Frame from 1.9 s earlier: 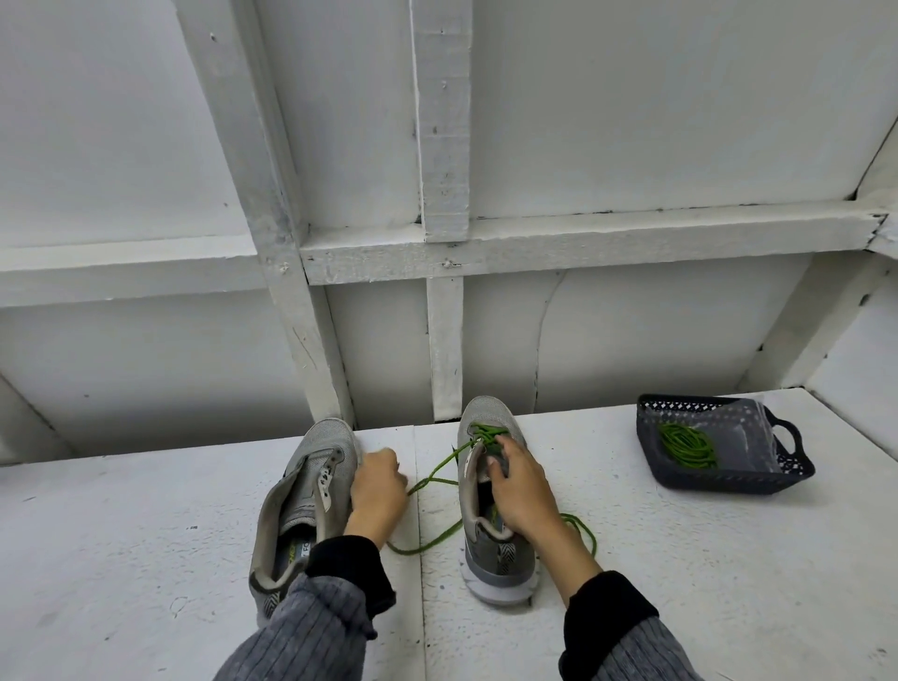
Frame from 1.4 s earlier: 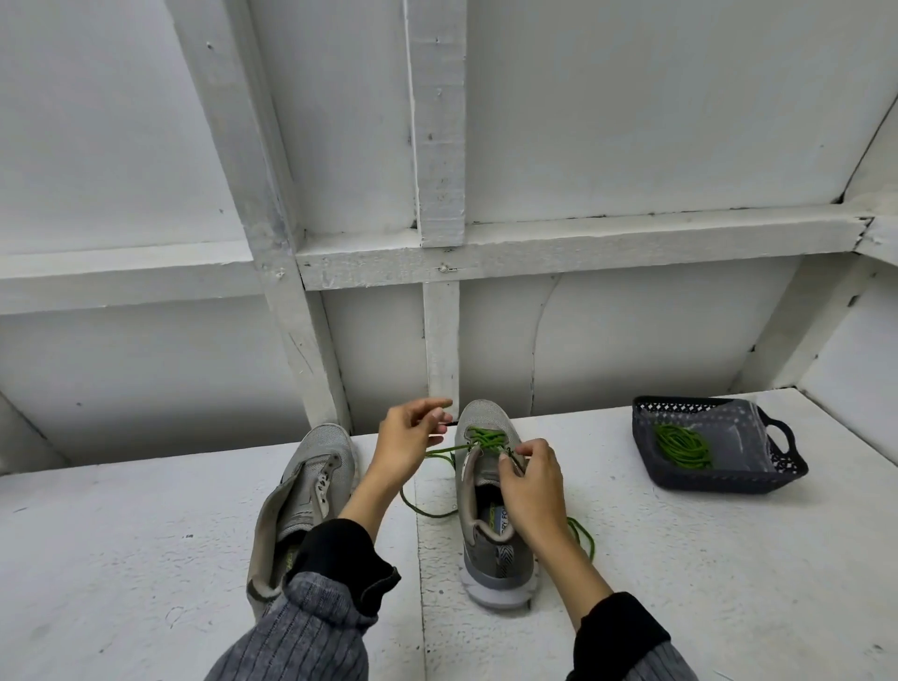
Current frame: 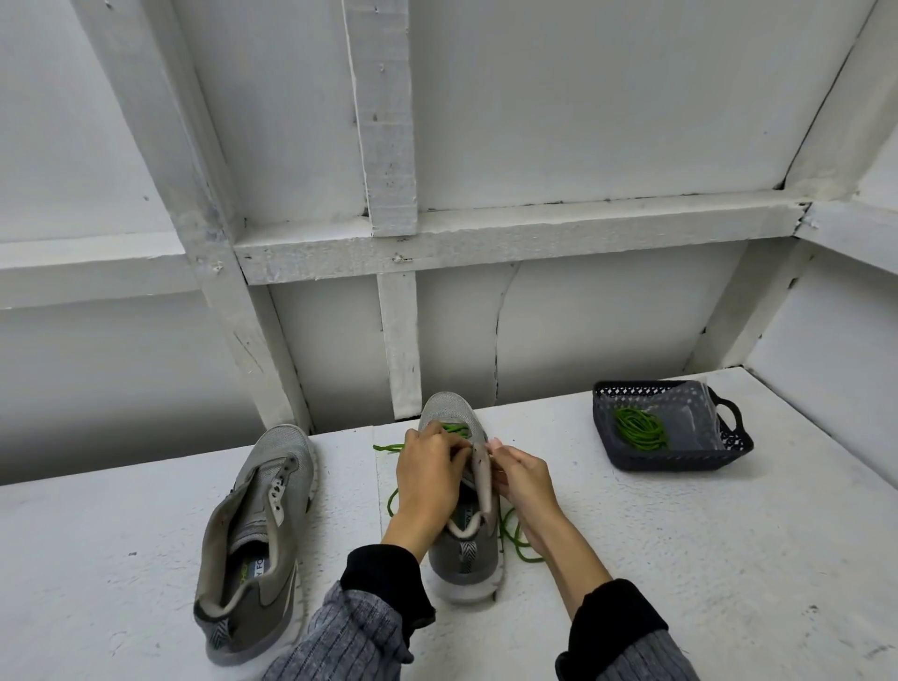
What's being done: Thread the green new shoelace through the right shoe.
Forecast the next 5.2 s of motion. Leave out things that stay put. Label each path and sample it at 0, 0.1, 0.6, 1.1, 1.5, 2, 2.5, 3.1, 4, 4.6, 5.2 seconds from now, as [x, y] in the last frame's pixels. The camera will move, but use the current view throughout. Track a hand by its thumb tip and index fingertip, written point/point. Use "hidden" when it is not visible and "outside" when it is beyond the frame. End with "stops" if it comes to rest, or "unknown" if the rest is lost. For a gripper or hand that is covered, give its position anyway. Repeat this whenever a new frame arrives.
green shoelace: [457, 433] [458, 433] [462, 435] [462, 436] [478, 437] [474, 446] [481, 446] [489, 431] [492, 478] [499, 464] [496, 461]
left hand: [464, 440]/[468, 437] [464, 443]/[471, 439] [461, 452]/[462, 438] [459, 450]/[461, 438] [440, 457]/[452, 437] [435, 453]/[434, 424] [435, 456]/[430, 427] [430, 454]/[421, 426] [422, 451]/[433, 440] [428, 450]/[434, 439] [492, 444]/[489, 449]
right hand: [489, 448]/[474, 453] [489, 449]/[476, 446] [477, 442]/[472, 445] [479, 439]/[476, 445] [517, 378]/[512, 382] [491, 447]/[494, 461] [499, 379]/[506, 387] [545, 363]/[536, 377] [521, 527]/[544, 487] [512, 439]/[509, 442] [498, 425]/[505, 422]

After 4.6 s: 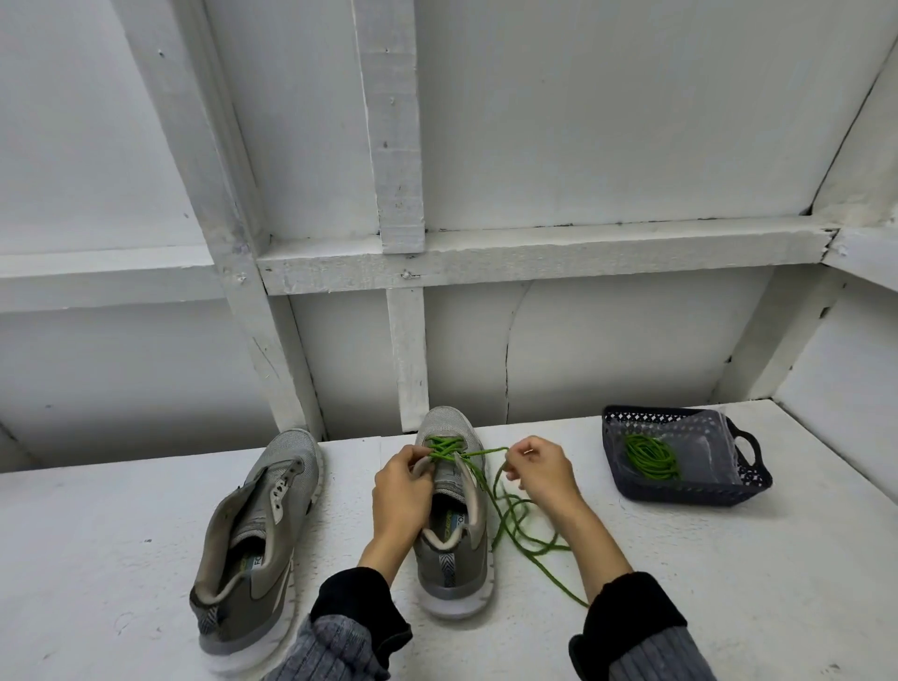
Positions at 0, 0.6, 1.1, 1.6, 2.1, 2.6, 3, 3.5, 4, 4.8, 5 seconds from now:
green shoelace: [497, 480] [492, 477] [472, 454] [474, 455] [471, 453] [472, 456] [463, 448] [461, 449] [462, 449] [460, 449] [454, 446]
left hand: [428, 462]/[434, 451] [488, 459]/[485, 464] [431, 410]/[438, 432] [432, 405]/[427, 439] [424, 405]/[429, 425] [406, 412]/[413, 430] [377, 400]/[385, 399] [385, 408]/[396, 404] [384, 412]/[400, 404] [437, 446]/[440, 437] [444, 442]/[441, 441]
right hand: [511, 456]/[507, 459] [497, 441]/[505, 438] [499, 453]/[484, 445] [508, 410]/[499, 426] [506, 432]/[502, 415] [501, 437]/[509, 439] [486, 463]/[478, 463] [477, 455]/[471, 448] [491, 447]/[486, 451] [477, 442]/[468, 426] [460, 451]/[455, 444]

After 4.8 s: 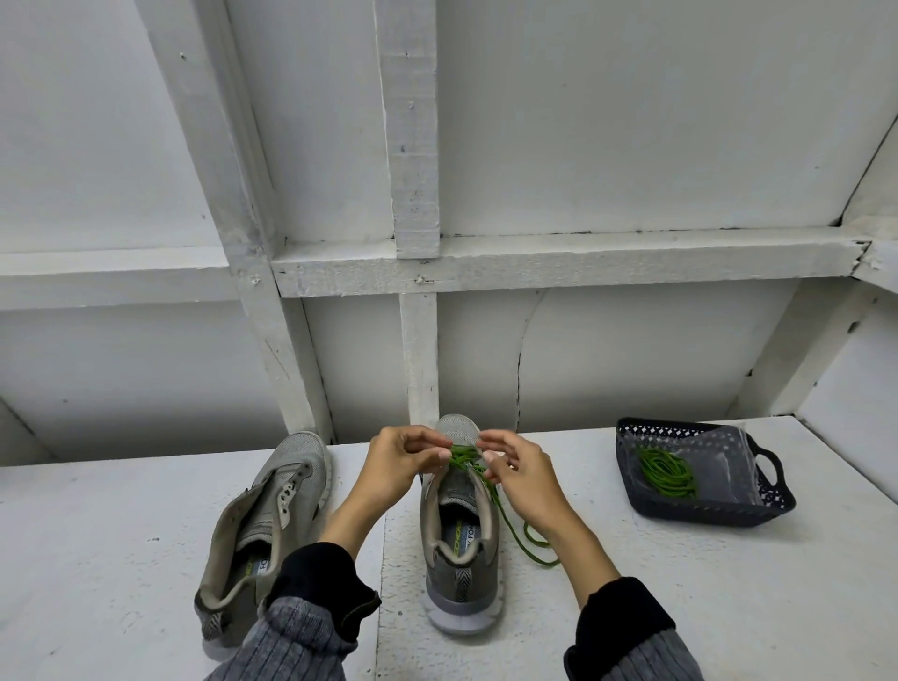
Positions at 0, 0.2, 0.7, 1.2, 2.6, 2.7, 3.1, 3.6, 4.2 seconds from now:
left hand: [447, 455]/[450, 446] [454, 452]/[450, 450] [438, 470]/[435, 473] [431, 476]/[434, 471] [418, 451]/[420, 459] [427, 462]/[427, 475] [359, 394]/[367, 408] [375, 417]/[384, 426] [433, 465]/[432, 473]
right hand: [487, 452]/[478, 435] [470, 461]/[465, 454] [467, 448]/[460, 446] [451, 462]/[449, 459] [459, 474]/[479, 475] [461, 475]/[479, 477] [466, 474]/[483, 477] [469, 473]/[485, 476] [492, 464]/[488, 469]

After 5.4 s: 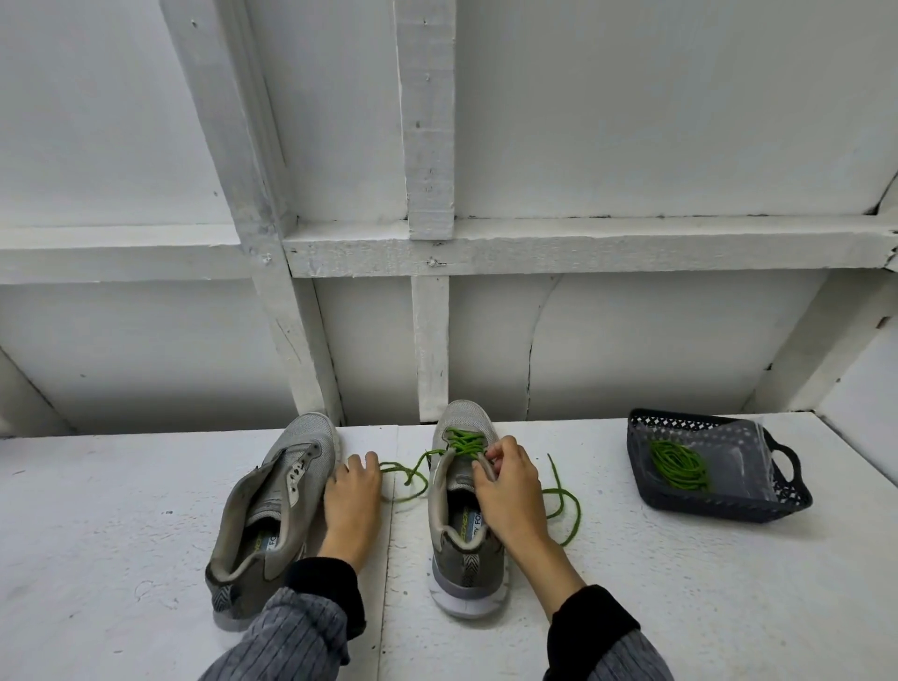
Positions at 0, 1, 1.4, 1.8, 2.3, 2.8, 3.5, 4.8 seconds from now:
green shoelace: [463, 444] [460, 440] [469, 444] [478, 447] [473, 442] [476, 442] [492, 451] [484, 457]
left hand: [355, 531]/[366, 499] [424, 416]/[424, 414] [456, 438]/[461, 433] [479, 460]/[478, 456] [488, 453]/[485, 451] [483, 458]/[486, 456] [470, 460]/[452, 423] [452, 462]/[441, 429]
right hand: [478, 458]/[489, 455] [476, 453]/[491, 470] [490, 467]/[494, 490] [496, 473]/[489, 479] [496, 472]/[494, 465] [498, 464]/[490, 462] [545, 370]/[534, 377] [500, 465]/[503, 478]

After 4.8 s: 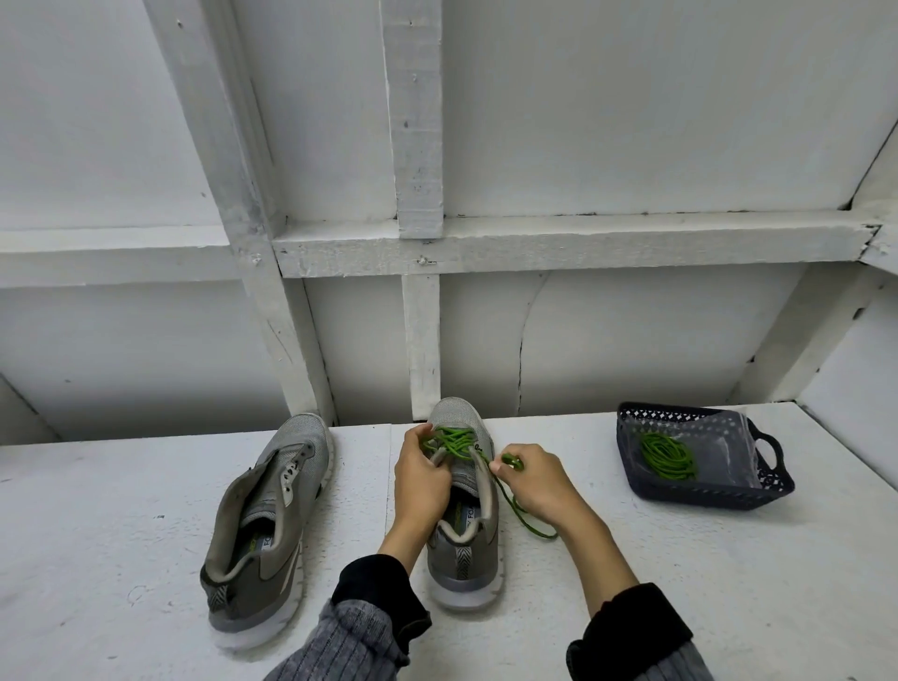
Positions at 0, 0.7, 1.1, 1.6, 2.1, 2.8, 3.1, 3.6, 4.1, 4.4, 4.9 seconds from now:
green shoelace: [477, 452] [506, 484] [515, 480] [503, 474] [456, 443] [451, 441] [448, 437] [462, 445] stops
left hand: [445, 458]/[433, 426] [437, 467]/[443, 435] [437, 465]/[445, 436] [440, 462]/[445, 438] [441, 446]/[440, 454] [427, 452]/[434, 463] [430, 452]/[437, 462] [405, 436]/[416, 446] [427, 449]/[426, 466] [342, 409]/[354, 413] [438, 450]/[446, 438]
right hand: [492, 459]/[496, 472] [546, 515]/[553, 518] [552, 445]/[549, 448] [545, 447]/[547, 440] [463, 439]/[461, 442] [449, 447]/[448, 447] [445, 443]/[446, 442] [458, 461]/[482, 443] [462, 459]/[495, 484] stops

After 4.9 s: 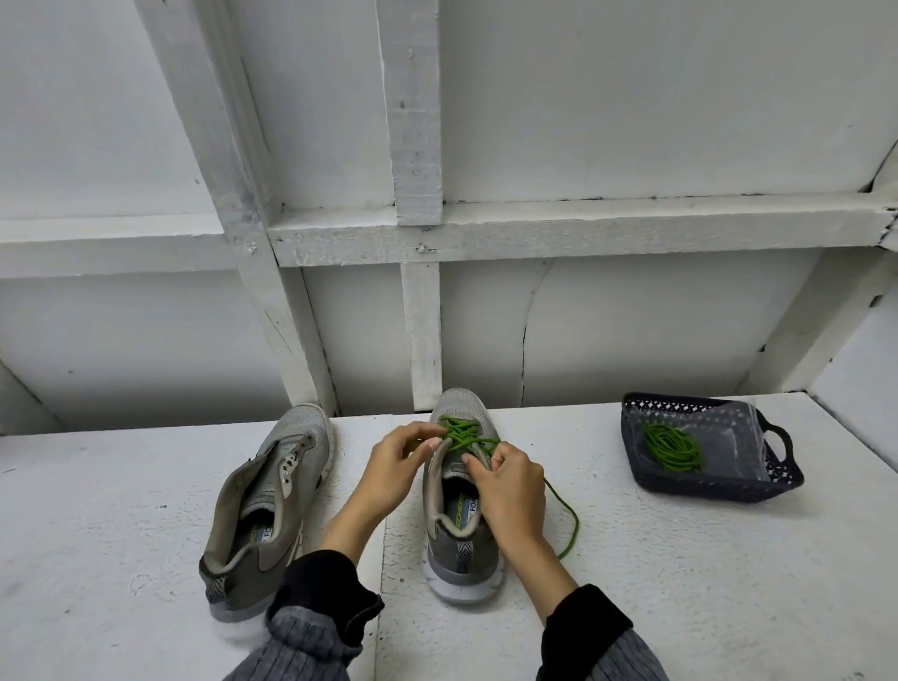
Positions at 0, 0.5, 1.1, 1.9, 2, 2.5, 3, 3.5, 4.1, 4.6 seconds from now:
left hand: [438, 441]/[446, 430] [381, 407]/[399, 420] [433, 440]/[437, 444] [432, 444]/[433, 452] [431, 444]/[433, 451] [424, 442]/[426, 454] [366, 449]/[376, 400] [429, 390]/[435, 363] [432, 433]/[433, 414] [427, 418]/[432, 403]
right hand: [467, 451]/[495, 479] [468, 451]/[496, 478] [494, 434]/[495, 437] [522, 445]/[518, 443] [502, 437]/[495, 434] [499, 442]/[495, 449] [502, 449]/[498, 459] [510, 449]/[506, 455] [517, 424]/[496, 440] [506, 421]/[502, 421]

